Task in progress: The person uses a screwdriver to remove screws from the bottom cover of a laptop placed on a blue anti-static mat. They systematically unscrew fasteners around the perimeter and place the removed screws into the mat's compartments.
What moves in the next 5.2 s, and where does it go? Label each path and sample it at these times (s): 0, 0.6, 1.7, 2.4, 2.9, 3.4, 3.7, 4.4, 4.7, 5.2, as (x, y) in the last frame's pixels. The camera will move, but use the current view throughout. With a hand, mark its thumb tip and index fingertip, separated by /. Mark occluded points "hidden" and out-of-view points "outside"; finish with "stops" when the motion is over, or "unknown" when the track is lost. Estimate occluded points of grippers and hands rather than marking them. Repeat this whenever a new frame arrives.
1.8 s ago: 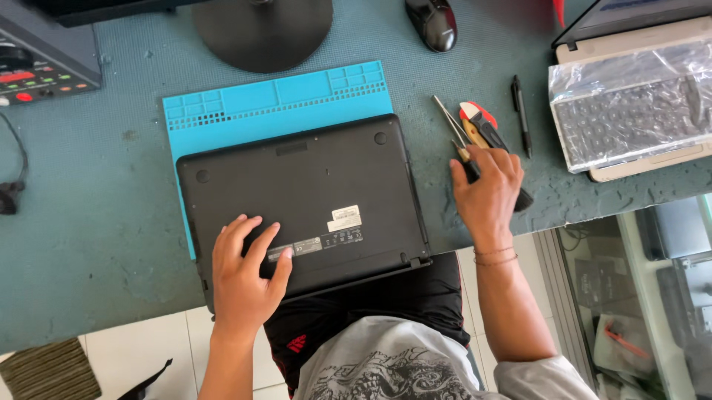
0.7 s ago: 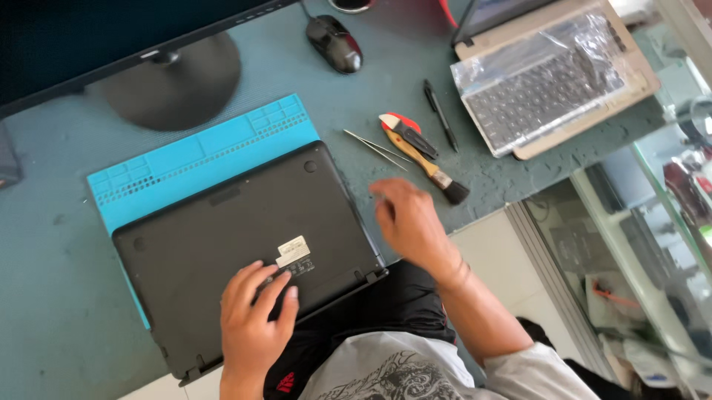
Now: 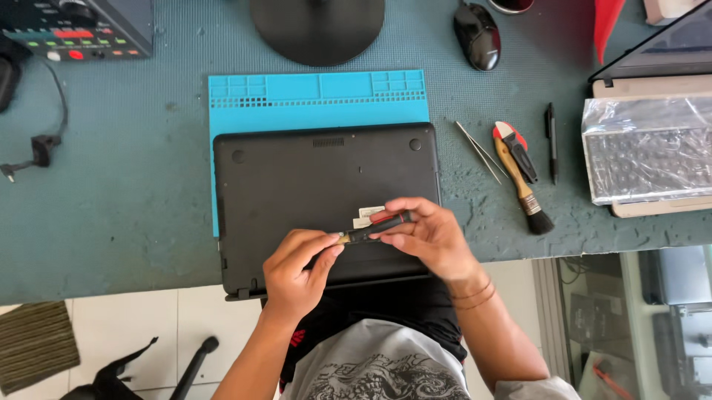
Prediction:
black and red screwdriver: (373, 229) (458, 200) (405, 242) (379, 260) (381, 261) (379, 261) (379, 262) (388, 249) (402, 235) (414, 219)
left hand: (340, 244)/(338, 237) (361, 254)/(345, 226) (395, 268)/(375, 251) (391, 268)/(371, 255) (392, 268)/(371, 252) (389, 266)/(371, 258) (388, 267)/(370, 256) (390, 268)/(372, 253) (390, 267)/(373, 245) (384, 259)/(371, 244)
right hand: (393, 241)/(388, 209) (468, 188)/(494, 163) (393, 241)/(403, 218) (373, 261)/(389, 260) (377, 262)/(378, 256) (373, 266)/(385, 257) (375, 271)/(375, 253) (387, 240)/(390, 238) (401, 222)/(396, 215) (423, 196)/(420, 190)

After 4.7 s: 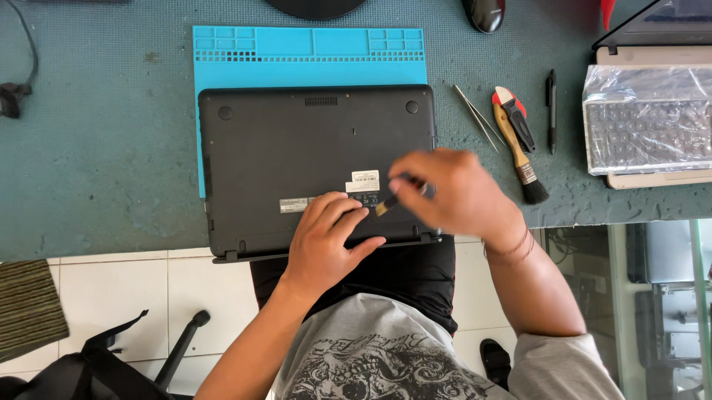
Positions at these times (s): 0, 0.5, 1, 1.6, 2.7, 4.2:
black and red screwdriver: (396, 197) (409, 187) (395, 191) (383, 201) (471, 225) (462, 232)
left hand: (382, 234)/(366, 211) (376, 225)/(364, 209) (346, 207)/(347, 207) (365, 213)/(361, 211) (446, 235)/(449, 225) (420, 254)/(431, 189)
right hand: (396, 184)/(391, 176) (419, 162)/(417, 157) (402, 176)/(402, 170) (386, 186)/(388, 186) (462, 207)/(473, 221) (445, 237)/(460, 229)

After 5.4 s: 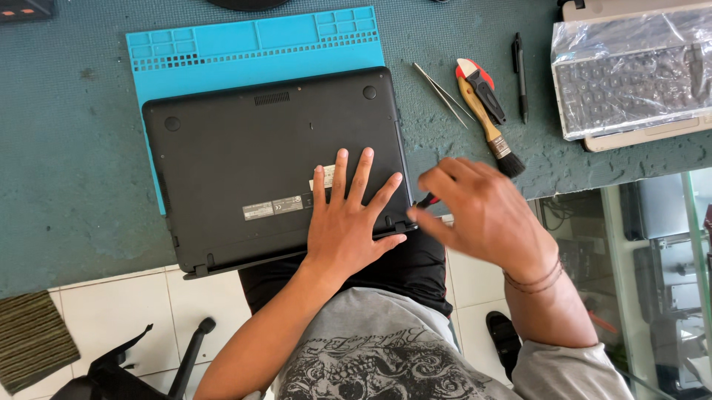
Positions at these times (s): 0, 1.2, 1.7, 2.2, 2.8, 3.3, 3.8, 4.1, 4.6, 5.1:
left hand: (400, 240)/(400, 174) (399, 239)/(400, 175) (400, 238)/(399, 174) (399, 239)/(400, 175) (399, 239)/(400, 175) (400, 239)/(399, 175) (399, 239)/(399, 175) (400, 239)/(399, 175) (401, 238)/(399, 174) (406, 243)/(408, 198)
right hand: (412, 216)/(422, 192) (426, 218)/(430, 212) (432, 212)/(436, 196) (422, 221)/(415, 213) (410, 205)/(427, 204) (414, 213)/(416, 207) (399, 210)/(406, 197) (424, 199)/(428, 193) (424, 198)/(432, 195) (423, 197)/(438, 199)

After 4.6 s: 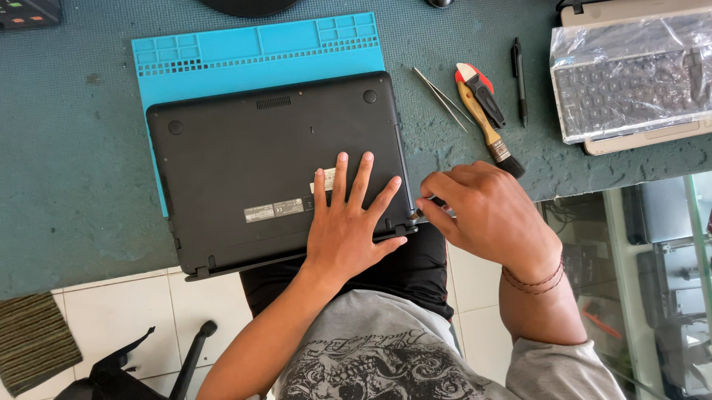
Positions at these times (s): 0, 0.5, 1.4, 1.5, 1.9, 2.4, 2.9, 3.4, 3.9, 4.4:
black and red screwdriver: (432, 203) (432, 206) (418, 211) (422, 214) (427, 215) (424, 214) (441, 209) (441, 170) (397, 184) (392, 195)
small black screw: hidden hidden hidden hidden hidden hidden hidden (386, 186) (342, 205) (342, 215)
left hand: (401, 241)/(399, 177) (406, 246)/(408, 201) (408, 235)/(402, 194) (408, 235)/(400, 190) (408, 235)/(400, 189) (408, 236)/(399, 190) (408, 235)/(400, 190) (375, 216)/(366, 187) (337, 209)/(336, 200) (344, 221)/(339, 211)
right hand: (423, 201)/(431, 198) (423, 200)/(437, 202) (419, 211)/(421, 205) (424, 220)/(421, 209) (420, 217)/(430, 208) (425, 225)/(420, 212) (437, 209)/(443, 206) (462, 153)/(459, 156) (411, 180)/(415, 174) (403, 191)/(408, 183)

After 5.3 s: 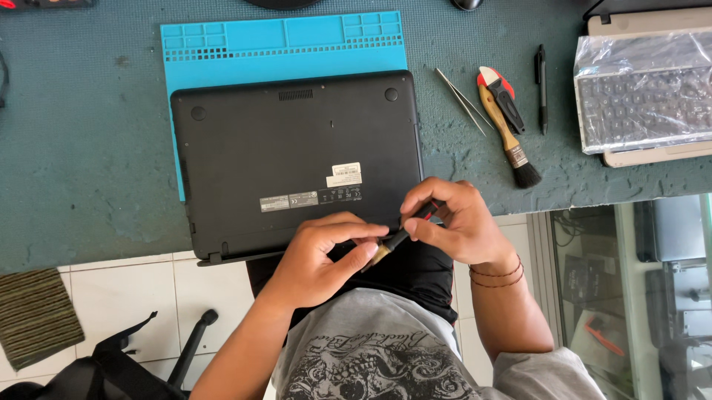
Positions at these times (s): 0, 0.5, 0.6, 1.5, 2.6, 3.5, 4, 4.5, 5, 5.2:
black and red screwdriver: (400, 234) (396, 240) (393, 241) (401, 246) (391, 241) (380, 212) (371, 204) (371, 183) (395, 189) (395, 195)
small black screw: hidden hidden hidden hidden hidden hidden (359, 231) (353, 207) (353, 126) (354, 97)
left hand: (373, 245)/(383, 231) (372, 241)/(381, 242) (369, 236)/(376, 237) (378, 276)/(378, 265) (368, 271)/(378, 253) (359, 244)/(364, 226) (358, 238)/(354, 235) (350, 210)/(349, 213) (356, 82)/(359, 87) (352, 33)/(357, 33)
right hand: (405, 222)/(403, 210) (399, 232)/(396, 219) (400, 230)/(397, 217) (398, 235)/(396, 212) (399, 227)/(390, 204) (385, 207)/(376, 184) (372, 186)/(365, 154) (371, 168)/(372, 135) (400, 170)/(404, 132) (399, 178)/(402, 141)

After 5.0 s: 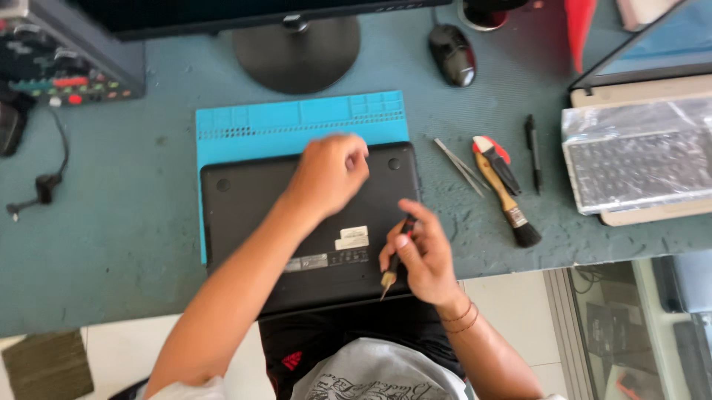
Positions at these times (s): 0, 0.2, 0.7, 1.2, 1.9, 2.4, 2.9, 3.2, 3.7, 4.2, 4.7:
black and red screwdriver: (397, 253) (397, 259) (396, 255) (366, 263) (286, 275) hidden hidden hidden hidden hidden hidden
small black screw: (358, 196) (358, 169) (359, 111) stops
left hand: (360, 157)/(363, 160) (357, 110)/(362, 110) (355, 115)/(362, 103) (240, 300)/(222, 284) (283, 311)/(269, 297) (287, 308)/(274, 299) (287, 307)/(275, 297) (285, 306)/(274, 302) (286, 307)/(269, 299) stops
right hand: (401, 236)/(404, 201) (401, 243)/(403, 209) (400, 238)/(402, 206) (370, 253)/(378, 223) (275, 279)/(274, 254) (241, 306)/(255, 299) (236, 299)/(268, 295) (240, 320)/(266, 315) (252, 303)/(261, 305) (245, 329)/(249, 301) (245, 303)/(255, 299)

